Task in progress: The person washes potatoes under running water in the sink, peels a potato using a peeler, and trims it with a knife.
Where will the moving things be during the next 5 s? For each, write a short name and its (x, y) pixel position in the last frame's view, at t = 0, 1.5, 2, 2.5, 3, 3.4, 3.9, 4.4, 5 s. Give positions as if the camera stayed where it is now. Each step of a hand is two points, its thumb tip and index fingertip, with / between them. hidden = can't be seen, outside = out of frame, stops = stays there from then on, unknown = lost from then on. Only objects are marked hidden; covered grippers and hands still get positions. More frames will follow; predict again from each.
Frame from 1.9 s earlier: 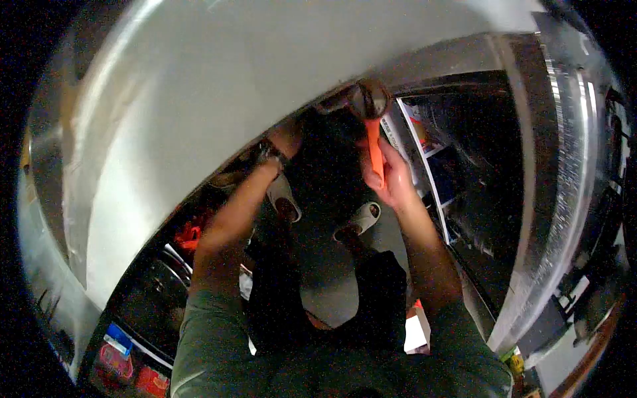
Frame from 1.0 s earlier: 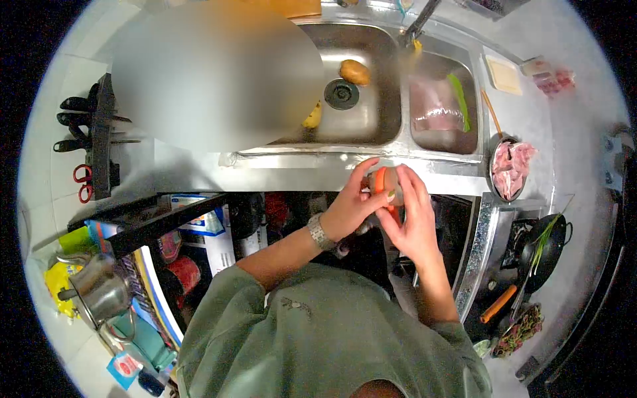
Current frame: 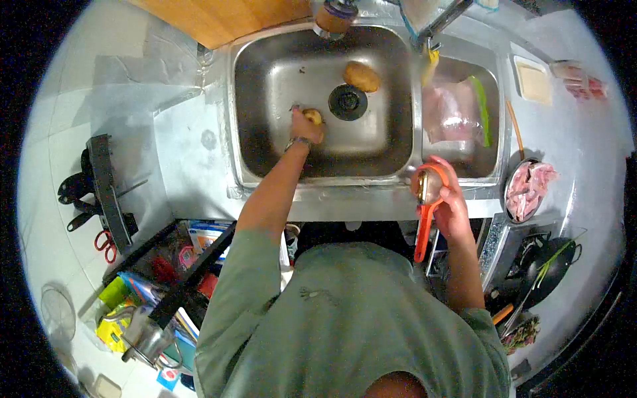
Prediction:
orange peeler with clear container: (428, 199) (307, 166) (342, 152) (316, 167) (341, 125) (292, 171) (300, 157) (326, 134) (305, 140)
peeled yellow potato: (312, 118) (299, 150) (294, 147) (300, 139) (288, 159) (292, 146) (292, 151) (293, 159) (293, 165)
left hand: (320, 125)/(300, 107) (279, 124)/(304, 118) (269, 123)/(304, 120) (270, 116)/(293, 110) (263, 130)/(285, 121) (270, 122)/(291, 114) (273, 125)/(296, 122) (271, 133)/(308, 131) (279, 146)/(304, 139)
right hand: (444, 188)/(434, 157) (298, 174)/(302, 143) (355, 105)/(340, 97) (306, 142)/(317, 123) (338, 113)/(347, 96) (280, 181)/(283, 146) (298, 163)/(301, 132) (326, 122)/(334, 98) (298, 148)/(304, 117)

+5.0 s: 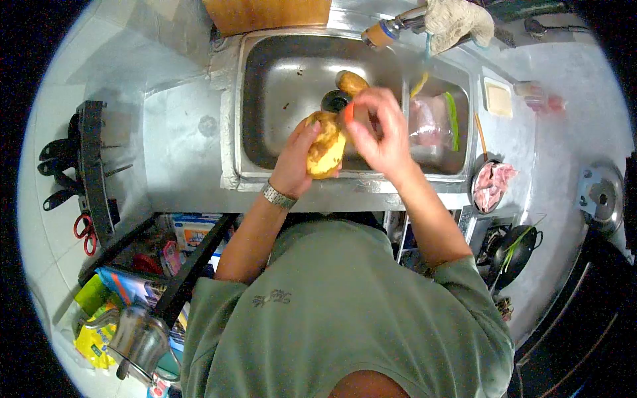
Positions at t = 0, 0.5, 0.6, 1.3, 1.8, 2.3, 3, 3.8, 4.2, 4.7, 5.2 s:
orange peeler with clear container: (355, 119) (378, 138) (367, 140) (382, 121) (380, 118) (378, 148) (381, 133) (366, 153) (371, 158) (389, 142) (393, 119)
peeled yellow potato: (324, 144) (327, 138) (329, 139) (335, 150) (341, 163) (342, 153) (346, 156) (326, 114) (337, 127) (351, 137) (356, 138)
left hand: (315, 127)/(332, 124) (312, 118)/(331, 117) (311, 119)/(331, 119) (317, 126)/(343, 130) (324, 135)/(355, 142) (343, 143)/(350, 133) (354, 162)/(353, 133) (322, 105)/(317, 94) (337, 125)/(315, 105) (360, 158)/(348, 124) (368, 157)/(357, 127)
right hand: (348, 125)/(358, 102) (378, 116)/(377, 107) (372, 127)/(374, 115) (379, 97)/(382, 87) (381, 89)/(379, 84) (384, 115)/(374, 114) (381, 107)/(378, 105) (389, 117)/(361, 120) (392, 127)/(366, 127) (409, 110)/(388, 111) (384, 112)/(391, 104)

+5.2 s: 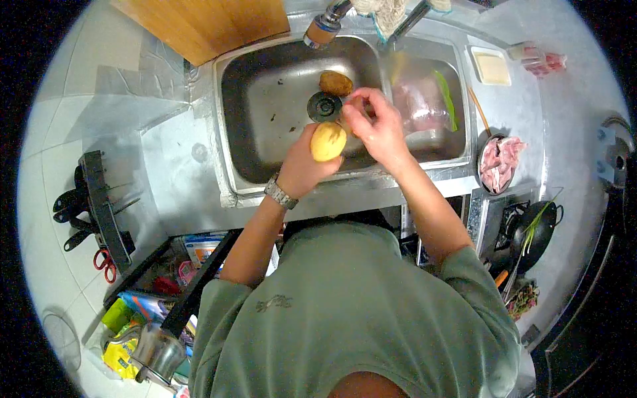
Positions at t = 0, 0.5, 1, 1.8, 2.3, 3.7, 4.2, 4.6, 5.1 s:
orange peeler with clear container: (358, 114) (353, 112) (360, 113) (348, 127) (345, 132) (347, 121) (354, 118) (344, 124) (359, 130)
peeled yellow potato: (327, 141) (329, 142) (333, 143) (325, 149) (322, 146) (308, 145) (303, 148) (309, 146) (298, 146)
left hand: (342, 159)/(328, 129) (338, 158)/(327, 126) (342, 159)/(332, 126) (324, 164)/(320, 133) (328, 156)/(315, 123) (287, 127)/(317, 125) (278, 127)/(312, 125) (294, 130)/(319, 132) (282, 128)/(314, 129)
right hand: (347, 109)/(354, 100) (339, 112)/(348, 95) (347, 116)/(357, 96) (339, 107)/(341, 107) (344, 107)/(345, 99) (340, 96)/(343, 89) (353, 79)/(344, 84) (338, 88)/(334, 92) (357, 94)/(347, 98)

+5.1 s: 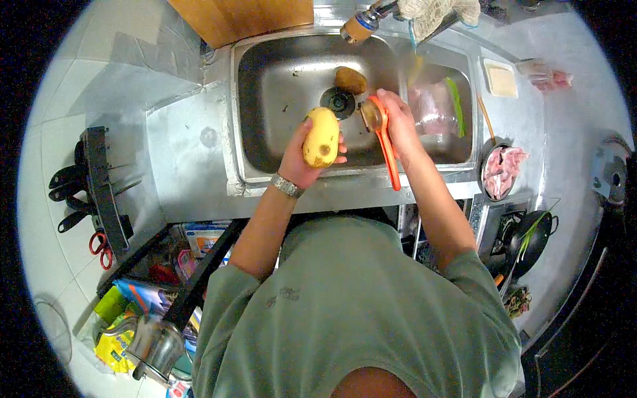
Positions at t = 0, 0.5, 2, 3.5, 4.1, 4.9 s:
orange peeler with clear container: (379, 127) (363, 105) hidden (344, 125) stops
peeled yellow potato: (320, 137) (324, 141) (287, 127) (257, 157) (247, 160) (309, 122)
small black knife: (79, 205) (79, 205) (79, 205) (88, 213) (75, 193) (332, 122)
left hand: (307, 117)/(337, 122) (308, 119)/(338, 124) (276, 124)/(278, 120) (252, 162)/(252, 147) (248, 165)/(244, 149) (325, 136)/(303, 114)
right hand: (382, 92)/(370, 95) (351, 101)/(362, 89) (301, 118)/(296, 112) (84, 218)/(79, 219) (71, 199)/(70, 192) (356, 135)/(359, 120)

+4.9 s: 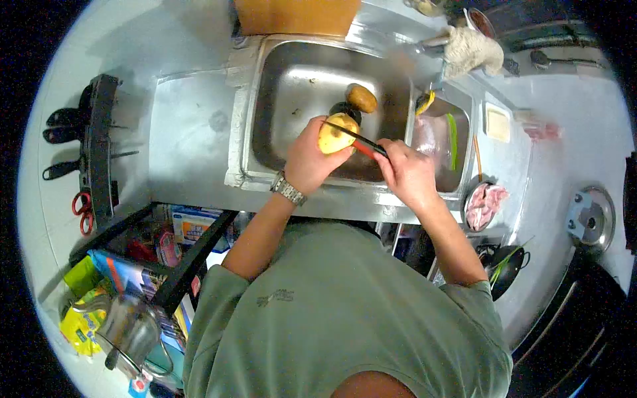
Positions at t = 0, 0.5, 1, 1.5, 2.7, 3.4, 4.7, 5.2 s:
peeled yellow potato: (337, 133) (346, 134) (340, 135) (332, 136) (318, 122) (318, 126) (326, 119) (300, 119)
small black knife: (359, 138) (351, 139) (347, 131) (348, 132) (332, 130) (357, 136) (370, 134) (401, 161)
blemished potato end piece: hidden hidden hidden (337, 120) (329, 93) stops
yellow potato wedge: hidden hidden hidden hidden hidden (339, 113) (356, 123) (356, 123)
left hand: (350, 150)/(333, 124) (357, 149)/(343, 130) (348, 148)/(334, 130) (339, 148)/(322, 134) (308, 120)/(315, 108) (312, 127)/(319, 114) (314, 110)/(331, 108) (298, 117)/(297, 111)
right hand: (379, 155)/(385, 142) (371, 158)/(383, 155) (359, 149)/(367, 148) (358, 144)/(366, 142) (350, 154)/(355, 143) (361, 148)/(368, 150) (367, 156)/(364, 158) (393, 167)/(396, 164)

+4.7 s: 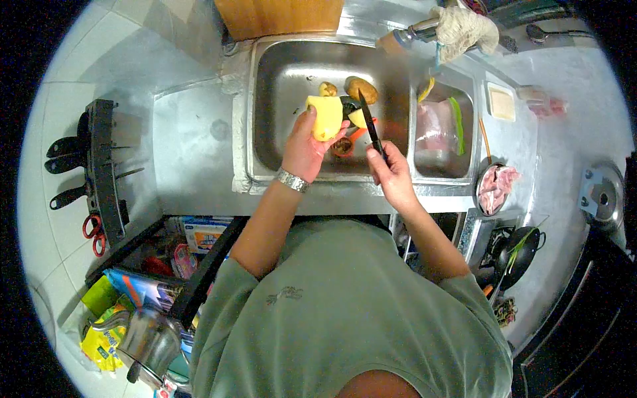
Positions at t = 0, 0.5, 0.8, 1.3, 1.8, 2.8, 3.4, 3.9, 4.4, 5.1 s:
orange peeler with clear container: (348, 142) (348, 142) (348, 142) (348, 142) (348, 142) (348, 142) (348, 142) (348, 142) (347, 144) (358, 114)
peeled yellow potato: (325, 116) (300, 120) (311, 124) (334, 129) (348, 111) (360, 127) (361, 126) (314, 129) (302, 140) (318, 131)
small black knife: (371, 127) (406, 151) (449, 131) (450, 80) (456, 76) stops
left hand: (312, 109)/(329, 105) (297, 118)/(296, 112) (307, 122)/(310, 115) (332, 127)/(337, 122) (356, 123)/(339, 97) (367, 136)/(357, 110) (359, 129)/(357, 112) (305, 122)/(313, 121) (289, 132)/(297, 130) (301, 114)/(319, 116)
right hand: (370, 150)/(368, 152) (398, 158)/(402, 155) (441, 142)/(446, 135) (453, 87)/(456, 81) (462, 87)/(469, 81) (371, 134)/(369, 119) (377, 120)/(367, 119) (374, 140)/(375, 129) (355, 136)/(354, 134) (359, 134)/(363, 113)

